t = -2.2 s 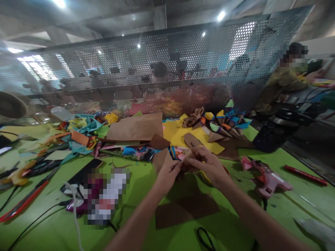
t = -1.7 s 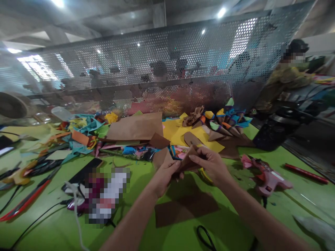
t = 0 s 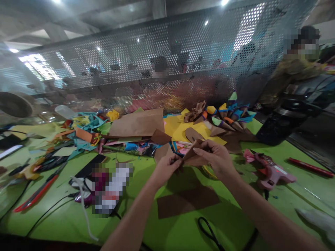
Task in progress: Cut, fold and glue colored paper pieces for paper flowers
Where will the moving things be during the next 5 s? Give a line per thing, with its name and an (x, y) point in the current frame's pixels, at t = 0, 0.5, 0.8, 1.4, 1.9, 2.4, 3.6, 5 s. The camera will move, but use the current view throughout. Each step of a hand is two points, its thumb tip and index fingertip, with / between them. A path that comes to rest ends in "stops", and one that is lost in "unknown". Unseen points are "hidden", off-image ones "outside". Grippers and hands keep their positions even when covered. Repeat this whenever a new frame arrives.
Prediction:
folded brown paper piece: (193, 155) (191, 155) (188, 150) (187, 148) (188, 150) (189, 148) (187, 153) (172, 146)
yellow-handled scissors: (208, 171) (208, 171) (208, 171) (208, 171) (208, 171) (208, 171) (208, 171) (205, 157)
left hand: (185, 160)/(182, 164) (183, 156)/(183, 163) (184, 156)/(181, 163) (182, 156)/(181, 162) (184, 158)/(183, 162) (182, 153)/(182, 162) (189, 156)/(191, 160) (171, 147)/(172, 154)
right hand: (194, 149)/(200, 152) (194, 149)/(200, 152) (196, 147)/(191, 144) (191, 150)/(196, 152) (191, 149)/(196, 146) (194, 146)/(201, 151) (193, 148)/(195, 149) (212, 161)/(206, 152)

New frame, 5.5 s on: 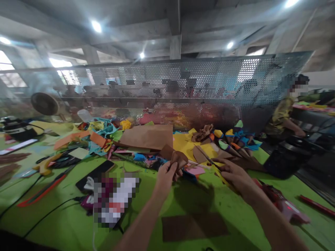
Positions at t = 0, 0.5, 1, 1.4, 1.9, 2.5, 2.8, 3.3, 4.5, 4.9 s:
folded brown paper piece: (178, 161) (177, 160) (178, 161) (178, 160) (179, 162) (181, 164) (181, 165) (182, 168) (187, 169) (193, 172)
yellow-handled scissors: (218, 169) (204, 178) (203, 179) (203, 179) (203, 180) (203, 180) (204, 180) (205, 183) (211, 181) (215, 183)
left hand: (179, 161)/(179, 171) (177, 160)/(178, 171) (178, 161)/(176, 171) (178, 162)/(178, 172) (178, 161)/(178, 171) (182, 164)/(180, 173) (182, 165)/(181, 174) (182, 169)/(179, 178) (189, 172)/(189, 173) (195, 179)/(197, 171)
right hand: (217, 173)/(211, 162) (201, 181)/(195, 173) (199, 183)/(191, 176) (200, 183)/(194, 181) (199, 187)/(197, 182) (198, 189)/(194, 178) (196, 186)/(195, 182) (199, 193)/(192, 171) (206, 169)/(202, 167) (200, 173)/(201, 177)

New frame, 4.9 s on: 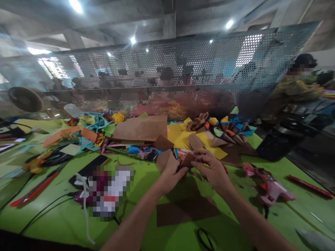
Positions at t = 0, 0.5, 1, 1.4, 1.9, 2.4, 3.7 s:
left hand: (188, 168)/(191, 160) (187, 170)/(187, 156) (184, 163)/(181, 165) (185, 162)/(185, 163) (178, 156)/(177, 162) (179, 157)/(177, 164) (179, 158)/(177, 163)
right hand: (192, 161)/(194, 165) (192, 167)/(191, 168) (190, 163)/(190, 150) (188, 166)/(185, 161) (196, 156)/(193, 161) stops

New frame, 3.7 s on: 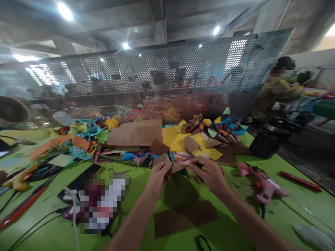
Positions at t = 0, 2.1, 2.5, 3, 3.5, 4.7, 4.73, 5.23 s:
folded brown paper piece: (177, 167) (162, 167) (172, 170) (178, 197) (170, 208) (174, 211) (174, 211) (180, 210)
brown rectangular paper strip: (185, 218) (199, 135) (190, 161) stops
small brown paper scrap: hidden hidden hidden hidden hidden (200, 216) (200, 216) (218, 239)
left hand: (175, 163)/(173, 168) (161, 156)/(159, 159) (171, 166)/(167, 172) (174, 194)/(174, 187) (160, 205)/(160, 196) (167, 223)/(174, 207) (168, 223)/(174, 206) (179, 223)/(184, 205)
right hand: (189, 163)/(188, 166) (197, 143)/(196, 131) (205, 191)/(190, 184) (210, 213)/(204, 215) (192, 192)/(188, 179) (209, 228)/(201, 227) (209, 229)/(201, 226) (227, 225)/(222, 224)

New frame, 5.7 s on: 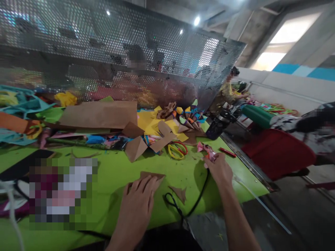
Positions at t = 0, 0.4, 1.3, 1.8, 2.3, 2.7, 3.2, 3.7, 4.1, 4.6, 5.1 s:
pink hot glue gun: (211, 155) (221, 152) (193, 161) (170, 168) (164, 169) stops
left hand: (149, 191)/(157, 178) (145, 193)/(157, 183) (149, 199)/(154, 183) (147, 201)/(153, 186) (149, 202)/(152, 187) stops
right hand: (206, 157)/(214, 158) (217, 155)/(226, 154) (192, 162)/(187, 167) (166, 176)/(170, 183) (159, 177)/(159, 177) (158, 177)/(159, 177) (159, 178)/(162, 178) (159, 180)/(159, 179) (159, 179)/(159, 179) (161, 179)/(160, 178) (161, 178)/(159, 176)

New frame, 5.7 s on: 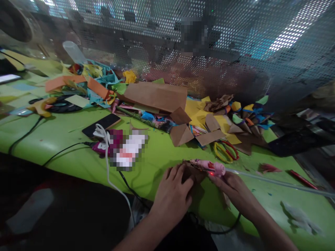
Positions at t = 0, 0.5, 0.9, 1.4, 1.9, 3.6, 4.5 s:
pink hot glue gun: (212, 169) (216, 172) (215, 170) (219, 173) (218, 172) hidden (227, 178)
right hand: (209, 174)/(202, 172) (214, 177)/(213, 185) (212, 176)/(210, 182) (216, 178)/(219, 191) (215, 178)/(221, 194) unknown

